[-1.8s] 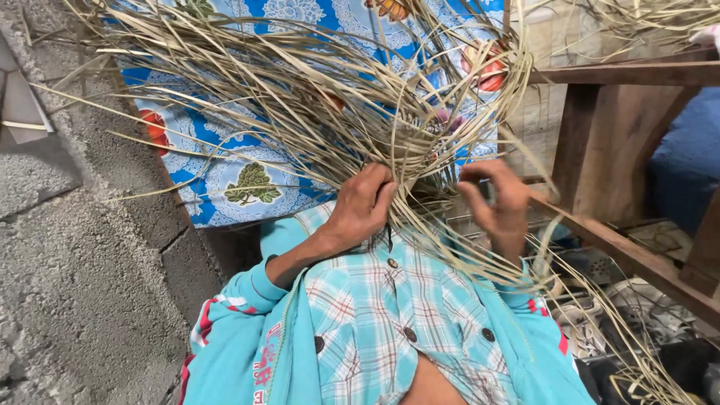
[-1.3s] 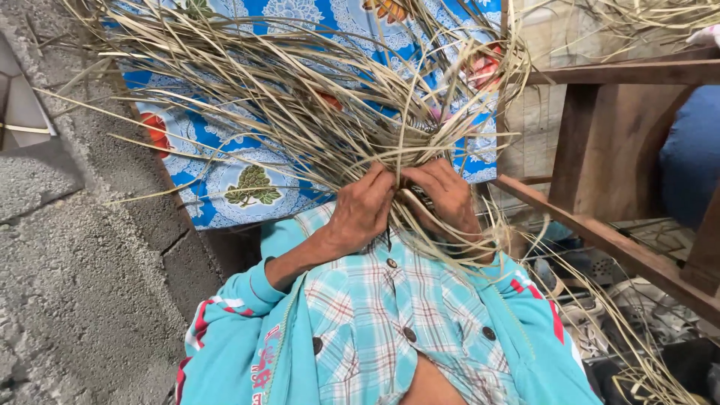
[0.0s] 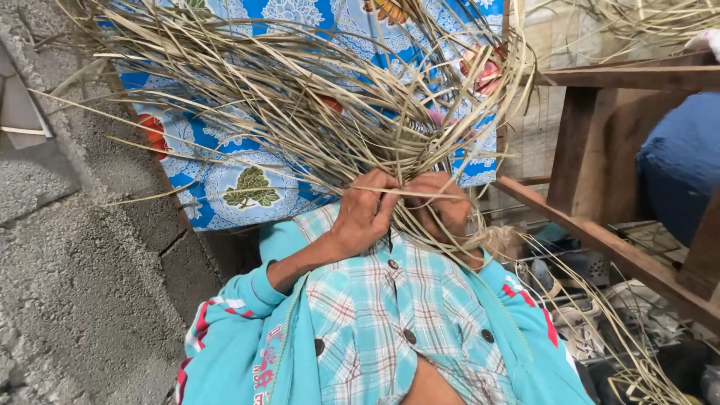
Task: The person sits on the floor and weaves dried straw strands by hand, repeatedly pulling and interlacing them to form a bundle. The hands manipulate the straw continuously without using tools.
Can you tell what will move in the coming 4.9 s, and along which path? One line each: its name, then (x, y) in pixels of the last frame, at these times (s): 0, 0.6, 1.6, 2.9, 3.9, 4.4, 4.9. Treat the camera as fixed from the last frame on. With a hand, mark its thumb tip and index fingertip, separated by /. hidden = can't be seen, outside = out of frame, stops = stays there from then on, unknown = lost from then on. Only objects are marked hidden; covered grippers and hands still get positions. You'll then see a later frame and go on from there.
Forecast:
left hand: (397, 188)/(399, 191) (392, 170)/(398, 173) (405, 180)/(411, 179) (403, 179)/(402, 180) (408, 172)/(398, 176) (403, 181)/(404, 182) (402, 183)/(406, 183)
right hand: (406, 196)/(402, 194) (410, 200)/(404, 185) (418, 185)/(424, 183) (405, 187)/(415, 182) (532, 251)/(530, 242) (404, 178)/(404, 166) (414, 185)/(418, 187)

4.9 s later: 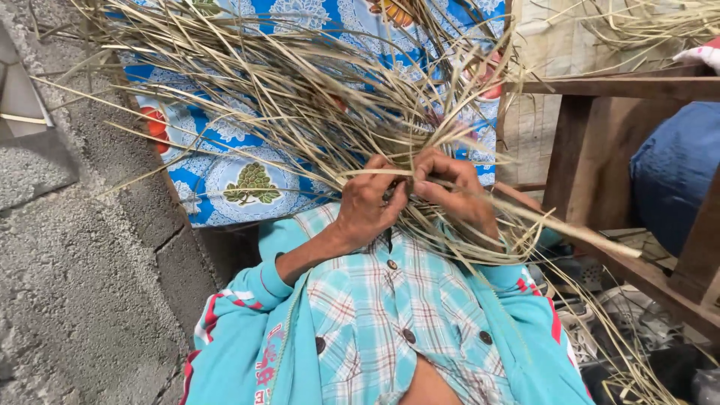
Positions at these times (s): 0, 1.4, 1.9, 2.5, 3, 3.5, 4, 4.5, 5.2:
left hand: (403, 183)/(407, 184) (394, 185)/(400, 186) (393, 174)/(399, 179) (393, 183)/(397, 183) (397, 176)/(400, 180) (401, 180)/(399, 185) (395, 182)/(394, 186) (402, 168)/(395, 181) (398, 176)/(384, 180)
right hand: (416, 185)/(420, 187) (406, 184)/(401, 182) (406, 189)/(405, 180) (411, 176)/(415, 168) (425, 207)/(408, 197) (501, 180)/(500, 193) (407, 193)/(407, 181) (531, 267)/(510, 256) (460, 215)/(463, 181)

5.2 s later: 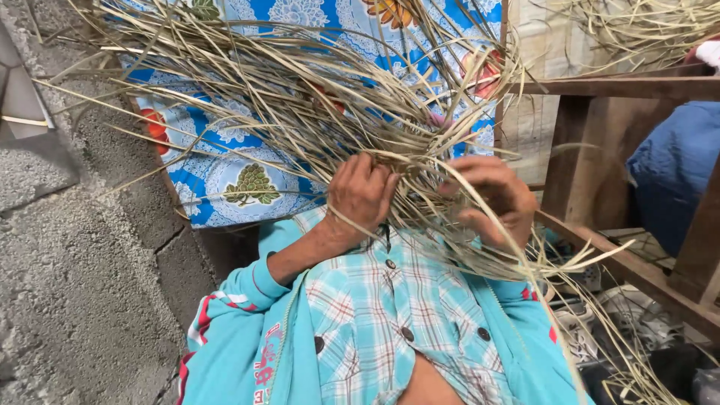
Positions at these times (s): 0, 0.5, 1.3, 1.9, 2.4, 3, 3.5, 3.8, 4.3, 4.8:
left hand: (396, 177)/(382, 180) (399, 183)/(395, 184) (406, 188)/(404, 192) (401, 177)/(407, 181) (403, 182)/(406, 181) (399, 173)/(404, 179) (405, 178)/(405, 183) (400, 173)/(399, 172) (389, 176)/(396, 171) (411, 176)/(396, 180)
right hand: (456, 214)/(458, 181) (408, 192)/(417, 175) (410, 187)/(413, 179) (417, 179)/(422, 169) (408, 175)/(412, 171) (419, 191)/(416, 187) (508, 192)/(487, 178) (406, 175)/(404, 170) (401, 176)/(397, 171) (609, 260)/(568, 250)

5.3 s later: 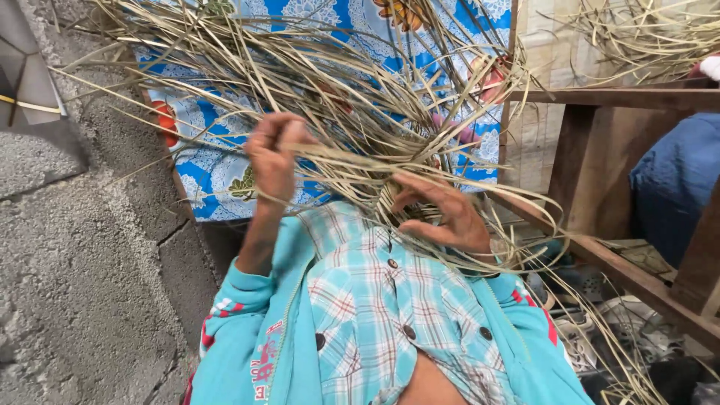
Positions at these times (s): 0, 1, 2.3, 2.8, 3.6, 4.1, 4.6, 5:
partly woven bundle of dried straw: (394, 152) (393, 151) (363, 147) (367, 154) (375, 155) (379, 150) (368, 150) (369, 150)
left hand: (299, 123)/(304, 123) (391, 178)/(392, 182) (361, 182)/(368, 179) (366, 180)/(373, 179) (377, 182)/(382, 180) (391, 171)/(388, 171) (375, 173)/(377, 168) (376, 173)/(381, 171)
right hand: (399, 231)/(394, 174) (415, 190)/(417, 178) (372, 186)/(370, 174) (377, 203)/(373, 184) (393, 198)/(380, 198) (426, 196)/(420, 186) (382, 173)/(375, 156) (381, 176)/(379, 159)

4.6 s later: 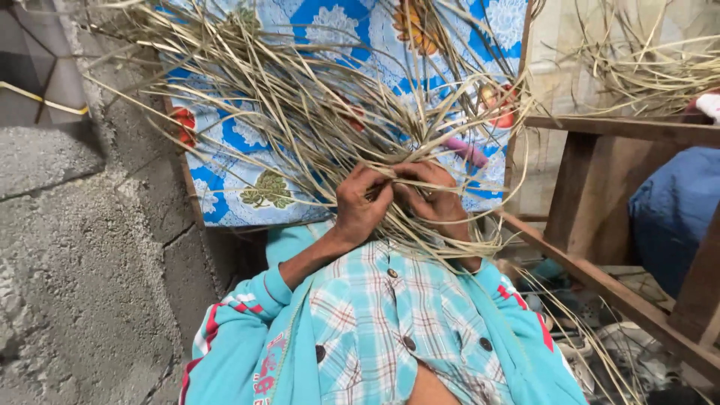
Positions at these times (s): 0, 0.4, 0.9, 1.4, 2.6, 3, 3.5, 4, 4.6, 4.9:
partly woven bundle of dried straw: (385, 155) (386, 156) (388, 153) (402, 160) (398, 158) (396, 158) (395, 155) stops
left hand: (390, 178)/(392, 174) (391, 179)/(396, 177) (396, 175)/(389, 180) (410, 178)/(407, 186) (398, 184)/(398, 190) (395, 186)/(401, 189) (404, 185)/(402, 185) (407, 187)/(406, 185) (410, 187)/(415, 186) (410, 180)/(415, 183)
right hand: (399, 178)/(392, 161) (397, 182)/(396, 164) (402, 193)/(410, 187) (662, 286)/(619, 272) (409, 194)/(411, 177) (408, 200)/(406, 195) (408, 196)/(411, 193) (412, 178)/(413, 176) (420, 183)/(422, 173) (423, 189)/(422, 176)

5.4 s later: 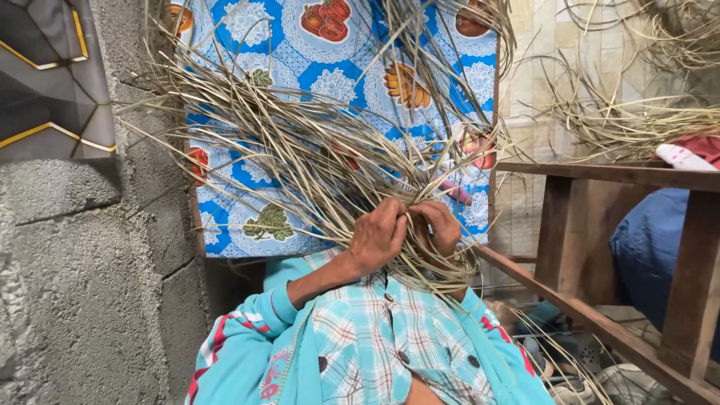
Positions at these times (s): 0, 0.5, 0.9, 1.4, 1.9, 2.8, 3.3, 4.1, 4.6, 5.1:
left hand: (402, 217)/(402, 218) (402, 214)/(405, 213) (397, 213)/(401, 217) (400, 215)/(401, 222) (402, 212)/(400, 208) (401, 211)/(399, 211) (404, 208)/(406, 215) (401, 211)/(389, 208) (390, 213)/(393, 214) (392, 212)/(397, 213)
right hand: (413, 205)/(411, 206) (414, 211)/(416, 207) (414, 220)/(412, 220) (527, 265)/(502, 244) (409, 214)/(409, 206) (407, 217)/(415, 212) (568, 273)/(559, 280) (570, 249)/(575, 239) (414, 224)/(429, 210) (397, 218)/(399, 203)

